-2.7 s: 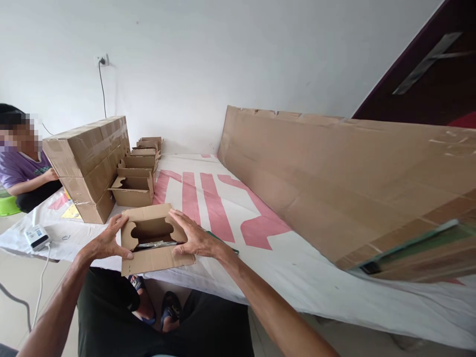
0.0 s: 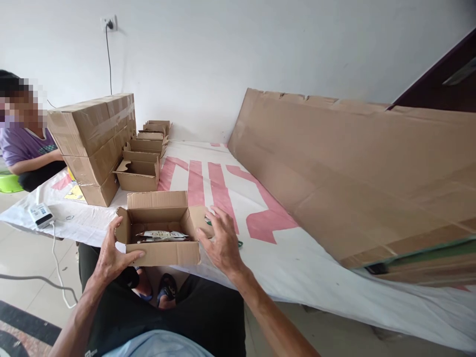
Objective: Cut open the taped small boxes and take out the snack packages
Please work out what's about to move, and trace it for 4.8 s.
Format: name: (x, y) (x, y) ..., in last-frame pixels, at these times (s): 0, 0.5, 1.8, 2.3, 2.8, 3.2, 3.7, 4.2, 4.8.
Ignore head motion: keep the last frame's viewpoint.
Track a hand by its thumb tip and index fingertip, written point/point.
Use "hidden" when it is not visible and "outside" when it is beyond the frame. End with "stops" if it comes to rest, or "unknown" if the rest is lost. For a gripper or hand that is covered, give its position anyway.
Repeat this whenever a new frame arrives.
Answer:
white Super Meal snack packet: (162, 236) (162, 236) (154, 223) (162, 215) (166, 192) (159, 206) (167, 208) (164, 197) (158, 166)
left hand: (142, 248)/(122, 218) (141, 245)/(125, 219) (140, 234)/(134, 214) (138, 235)/(129, 226) (142, 217)/(131, 198) (143, 211)/(138, 196) (139, 204)/(143, 196) unknown
right hand: (199, 227)/(199, 211) (166, 234)/(167, 232) (170, 224)/(175, 227) (172, 205)/(179, 214) (180, 184)/(182, 196) (180, 204)/(171, 197) (180, 199)/(173, 187) (175, 173)/(162, 166) (171, 183)/(171, 183)

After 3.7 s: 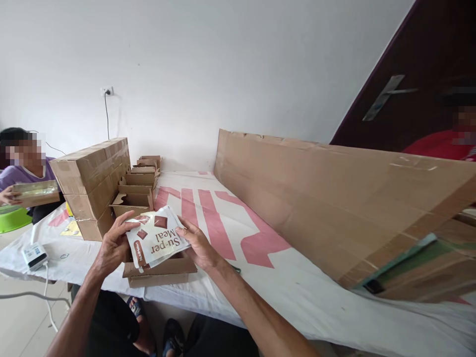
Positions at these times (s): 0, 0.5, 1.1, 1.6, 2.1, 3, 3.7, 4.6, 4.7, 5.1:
small brown cardboard box: (161, 268) (161, 268) (161, 268) (161, 268) (161, 268) (161, 268) (161, 268) (158, 251) (159, 251) (169, 258)
white Super Meal snack packet: (156, 237) (154, 229) (150, 204) (151, 204) (151, 208) (150, 210) (151, 204) (123, 180) (123, 184) (118, 183)
right hand: (174, 229)/(168, 218) (167, 207)/(157, 200) (165, 215)/(165, 215) (162, 210)/(166, 210) (162, 212)/(168, 212) (163, 212)/(167, 213) (163, 207)/(166, 207) (176, 237)/(173, 227) (182, 236)/(174, 227) (197, 238)/(190, 234)

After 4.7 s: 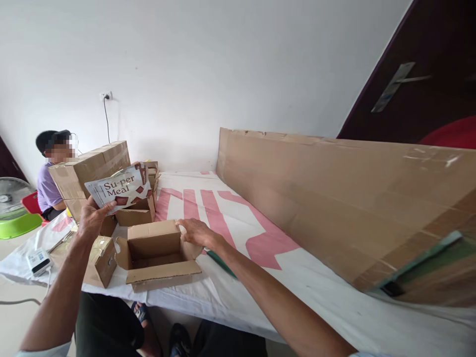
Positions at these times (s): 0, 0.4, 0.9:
small brown cardboard box: (160, 255) (171, 262) (171, 260)
white Super Meal snack packet: (119, 188) (113, 188) (153, 203)
left hand: (117, 201)/(111, 192) (114, 201)/(108, 192) (145, 212)/(144, 205)
right hand: (183, 239)/(176, 230) (198, 241)/(191, 236) (165, 218)/(164, 210)

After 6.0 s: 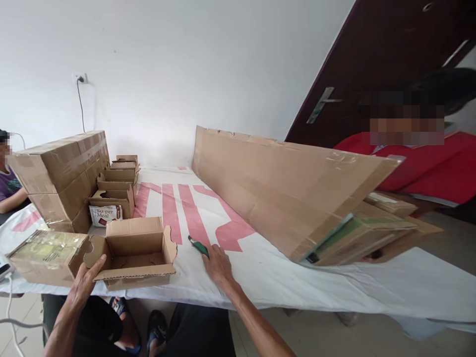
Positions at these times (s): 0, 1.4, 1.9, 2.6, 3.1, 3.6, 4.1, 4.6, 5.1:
small brown cardboard box: (134, 256) hidden (157, 216) (153, 213) stops
green utility knife: (200, 247) (187, 268) (187, 268) (195, 260) (197, 258) (181, 256) stops
small taped box with yellow label: (51, 257) (51, 257) (51, 257) (51, 257) (51, 257) (52, 262) (82, 264) (124, 260) (124, 263)
left hand: (97, 267)/(105, 256) (114, 259)/(115, 250) (98, 266)/(99, 262) (82, 269)/(83, 268) (20, 270)/(7, 274) (29, 258)/(24, 261) (65, 262)/(55, 264) (99, 263)/(96, 267) (92, 263)/(97, 256)

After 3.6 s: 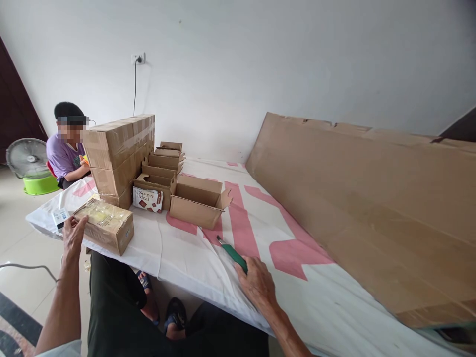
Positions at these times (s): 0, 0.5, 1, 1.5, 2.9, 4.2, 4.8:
green utility knife: (235, 256) (232, 256) (232, 255) (235, 257) (240, 257) (252, 249) (177, 238)
small taped box with yellow label: (104, 224) (128, 233) (167, 241) (166, 243) (168, 242) (169, 243) (166, 247)
left hand: (86, 216)/(81, 217) (111, 226)/(103, 226) (140, 236)/(136, 238) (134, 234)/(137, 229) (136, 229)/(137, 238) (140, 240)/(147, 231) (137, 247)/(146, 233)
right hand: (238, 263)/(238, 261) (238, 261)/(238, 258) (238, 261)/(239, 259) (237, 261)/(237, 258) (236, 259)/(236, 258) (246, 245)/(237, 257) (178, 238)/(173, 236)

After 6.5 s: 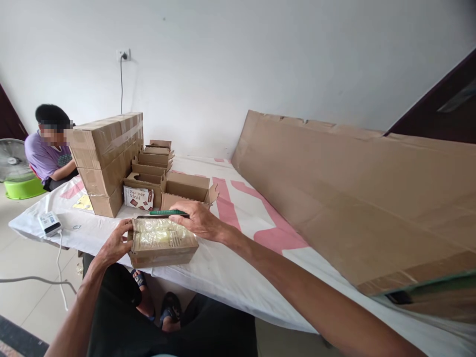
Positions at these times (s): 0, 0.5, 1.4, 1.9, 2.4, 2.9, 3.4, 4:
green utility knife: (168, 213) (165, 224) (151, 225) (162, 227) (165, 230) (169, 225) (164, 229) (159, 229)
left hand: (133, 243)/(141, 233) (137, 245)/(144, 234) (140, 245)/(145, 234) (142, 246)/(145, 236) (142, 244)/(147, 238) (147, 246)/(142, 251) (145, 246)/(142, 254) (146, 241)/(143, 250)
right hand: (170, 217)/(168, 220) (169, 226)/(167, 228) (160, 226)/(166, 232) (168, 226)/(172, 234) (171, 231)/(175, 234) (176, 226)/(174, 230) (170, 231)/(171, 234) (165, 229)/(167, 232)

